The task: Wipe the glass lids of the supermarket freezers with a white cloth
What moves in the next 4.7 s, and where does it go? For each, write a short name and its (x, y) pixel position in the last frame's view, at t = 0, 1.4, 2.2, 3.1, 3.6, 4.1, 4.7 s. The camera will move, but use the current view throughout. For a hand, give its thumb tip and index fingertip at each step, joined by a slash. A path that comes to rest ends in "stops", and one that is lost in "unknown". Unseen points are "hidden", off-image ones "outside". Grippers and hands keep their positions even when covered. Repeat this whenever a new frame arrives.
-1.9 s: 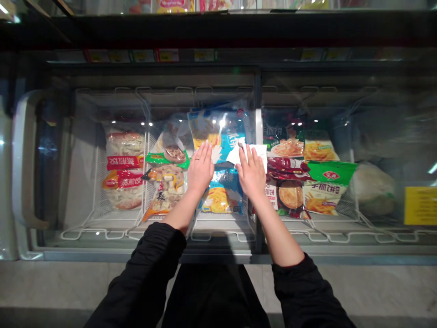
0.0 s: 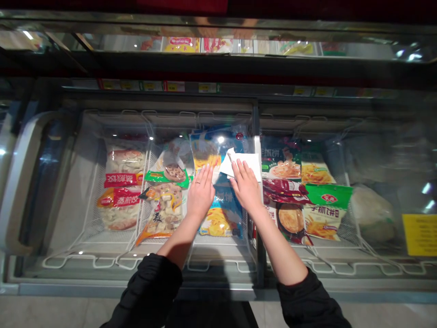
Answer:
white cloth: (241, 165) (241, 149) (220, 141) (217, 157) (219, 188) (229, 180) (222, 200)
left hand: (210, 184)/(213, 168) (210, 184)/(213, 166) (207, 184)/(206, 165) (203, 183)/(202, 165) (182, 186)/(184, 169) (185, 186)/(183, 170) (188, 186)/(183, 170)
right hand: (232, 176)/(232, 161) (231, 156)/(233, 143) (216, 151)/(213, 140) (212, 170)/(207, 157) (214, 202)/(209, 187) (221, 193)/(219, 176) (216, 211)/(212, 194)

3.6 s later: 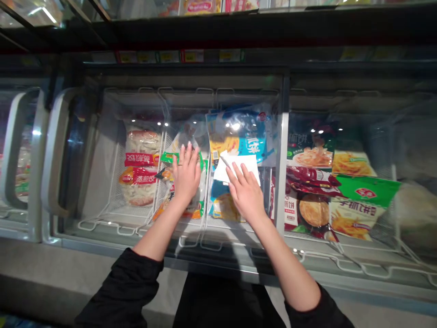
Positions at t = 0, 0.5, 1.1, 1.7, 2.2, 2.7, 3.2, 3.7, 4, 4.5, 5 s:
white cloth: (237, 169) (249, 161) (240, 183) (239, 202) (240, 216) (244, 224) (255, 240) (257, 255) (228, 240) (206, 239) (194, 233)
left hand: (198, 165)/(200, 147) (201, 166)/(199, 149) (204, 166)/(199, 149) (205, 166)/(200, 148) (208, 167)/(200, 147) (207, 169)/(201, 147) (207, 186)/(207, 164) (203, 223)/(207, 204) (202, 223)/(207, 205) (184, 227)/(192, 210) (172, 213)/(176, 195)
right hand: (231, 183)/(226, 168) (239, 175)/(238, 157) (232, 194)/(229, 175) (231, 212)/(229, 193) (230, 228)/(229, 209) (231, 236)/(233, 218) (241, 250)/(247, 232) (240, 263)/(250, 246) (216, 254)/(219, 234) (195, 255)/(194, 237) (184, 251)/(182, 232)

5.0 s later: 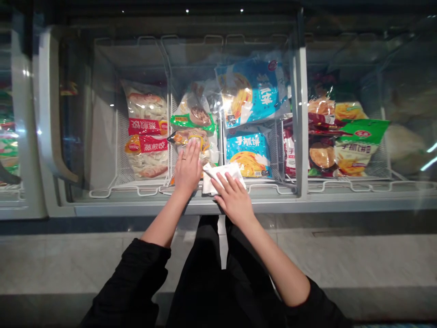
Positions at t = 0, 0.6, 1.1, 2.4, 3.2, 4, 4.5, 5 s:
white cloth: (223, 178) (218, 149) (225, 143) (236, 124) (223, 94) (238, 64) (231, 57) (220, 63)
left hand: (198, 160)/(201, 141) (193, 159)/(194, 140) (195, 159)/(196, 141) (196, 159)/(195, 138) (200, 93)/(198, 73) (197, 94)/(197, 74) (195, 97)/(196, 77) (184, 90)/(185, 72)
right hand: (216, 196)/(211, 179) (213, 166)/(208, 151) (220, 159)/(215, 143) (226, 138)/(223, 121) (215, 112)/(209, 97) (229, 81)/(228, 67) (224, 73)/(221, 61) (213, 77)/(209, 66)

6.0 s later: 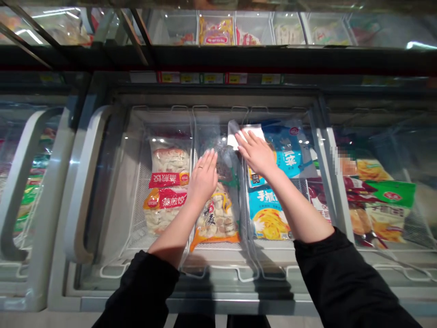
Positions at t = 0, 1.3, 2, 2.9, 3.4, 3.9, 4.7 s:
white cloth: (246, 137) (258, 184) (241, 225) (249, 265) (259, 280) (266, 281) (227, 250)
left hand: (214, 171)/(219, 153) (216, 170)/(221, 152) (221, 207)/(228, 187) (212, 218)/(219, 199) (213, 218)/(219, 199) (213, 218)/(220, 199) (206, 218)/(214, 199)
right hand: (239, 148)/(235, 136) (248, 197)/(247, 179) (235, 245)/(228, 224) (237, 289)/(234, 262) (248, 305)/(246, 277) (253, 304)/(254, 276) (221, 271)/(216, 248)

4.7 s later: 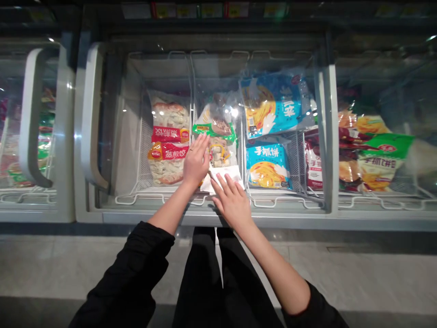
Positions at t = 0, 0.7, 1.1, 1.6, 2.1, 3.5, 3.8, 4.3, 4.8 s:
white cloth: (222, 179) (220, 126) (207, 113) (207, 107) (206, 106) (215, 78) (201, 82) (198, 77) (202, 71)
left hand: (203, 152)/(211, 134) (187, 123)/(190, 106) (186, 123)/(190, 105) stops
right hand: (216, 195)/(212, 178) (213, 142)/(210, 127) (202, 129)/(197, 116) (199, 122)/(197, 108) (197, 121)/(195, 109) (207, 91)/(207, 80) (194, 97)/(192, 86) (191, 92)/(189, 81) (194, 84)/(193, 73)

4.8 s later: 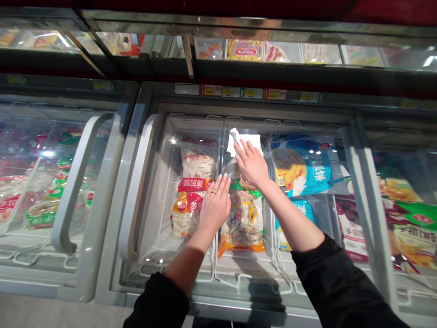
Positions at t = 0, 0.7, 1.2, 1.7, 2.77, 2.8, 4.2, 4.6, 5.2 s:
white cloth: (244, 145) (244, 140) (251, 168) (252, 178) (243, 226) (246, 228) (225, 283) (242, 289) (362, 311)
left hand: (227, 196)/(231, 178) (226, 195)/(231, 177) (225, 195)/(231, 177) (227, 194)/(233, 177) (229, 197)/(237, 184) (229, 198)/(237, 184) (209, 248)/(218, 227) (209, 248)/(217, 226) (209, 245)/(213, 225)
right hand: (236, 156)/(234, 144) (238, 152)/(235, 140) (245, 183)/(240, 169) (244, 194)/(240, 177) (235, 247)/(230, 227) (238, 247)/(234, 226) (217, 315)/(213, 287) (233, 316)/(229, 288) (339, 321)/(343, 297)

